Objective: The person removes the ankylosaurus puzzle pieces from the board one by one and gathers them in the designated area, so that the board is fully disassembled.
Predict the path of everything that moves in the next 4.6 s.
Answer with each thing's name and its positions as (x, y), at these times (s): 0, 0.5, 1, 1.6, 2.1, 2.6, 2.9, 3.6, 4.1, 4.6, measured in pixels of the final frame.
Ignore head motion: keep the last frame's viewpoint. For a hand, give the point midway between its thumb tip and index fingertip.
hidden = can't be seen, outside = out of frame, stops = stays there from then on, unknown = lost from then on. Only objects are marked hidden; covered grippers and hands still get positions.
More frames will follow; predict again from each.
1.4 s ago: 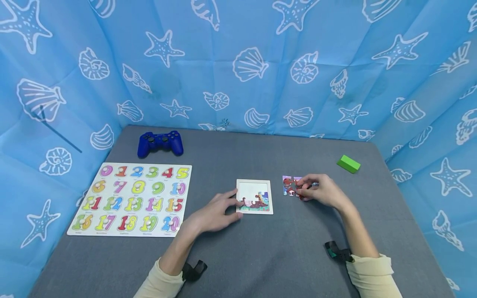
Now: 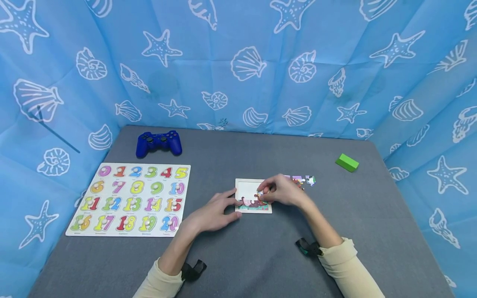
purple and blue edge puzzle piece: (260, 196) (261, 195) (262, 196) (264, 195) (283, 191) (307, 189) (315, 191) (312, 191) hidden hidden
right hand: (264, 197) (264, 196) (264, 197) (269, 196) (286, 193) (312, 188) (318, 190) (314, 191) (310, 190) (295, 192)

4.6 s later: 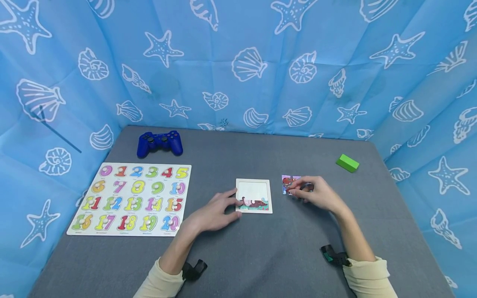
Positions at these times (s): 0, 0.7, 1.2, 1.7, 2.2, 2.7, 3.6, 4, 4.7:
teal and dark red corner puzzle piece: (243, 204) (243, 204) (243, 205) (243, 204) (245, 202) (258, 201) (289, 203) stops
left hand: (247, 209) (251, 208) (263, 227) (264, 230) stops
right hand: (296, 192) (265, 197) (252, 200) (248, 202) (250, 199) (266, 196) (295, 200) (294, 201) (290, 200)

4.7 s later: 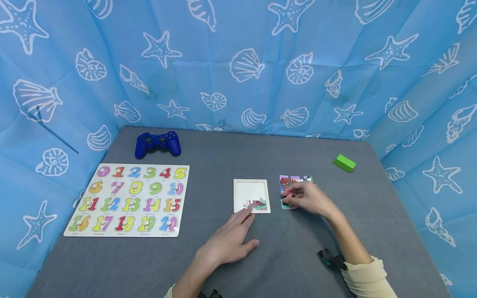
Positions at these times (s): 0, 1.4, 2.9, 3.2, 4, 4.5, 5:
pink and red edge puzzle piece: (250, 204) (250, 204) (281, 198) (298, 199) (301, 204) stops
right hand: (288, 200) (254, 205) (285, 196) (302, 198) (304, 202) stops

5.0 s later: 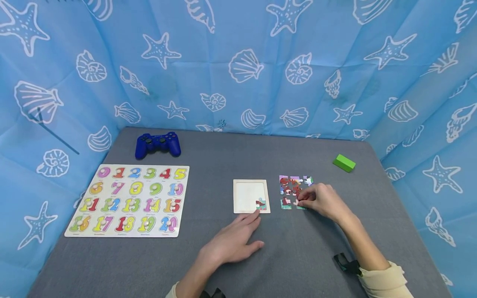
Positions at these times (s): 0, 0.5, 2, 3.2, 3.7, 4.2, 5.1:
teal corner puzzle piece with red patch: (262, 204) (262, 204) (262, 204) (262, 204) (276, 207) (302, 206) (315, 204)
left hand: (267, 231) (263, 224) (245, 218) unknown
right hand: (303, 203) (287, 204) (266, 205) (266, 205) (283, 206) (309, 204) (320, 202)

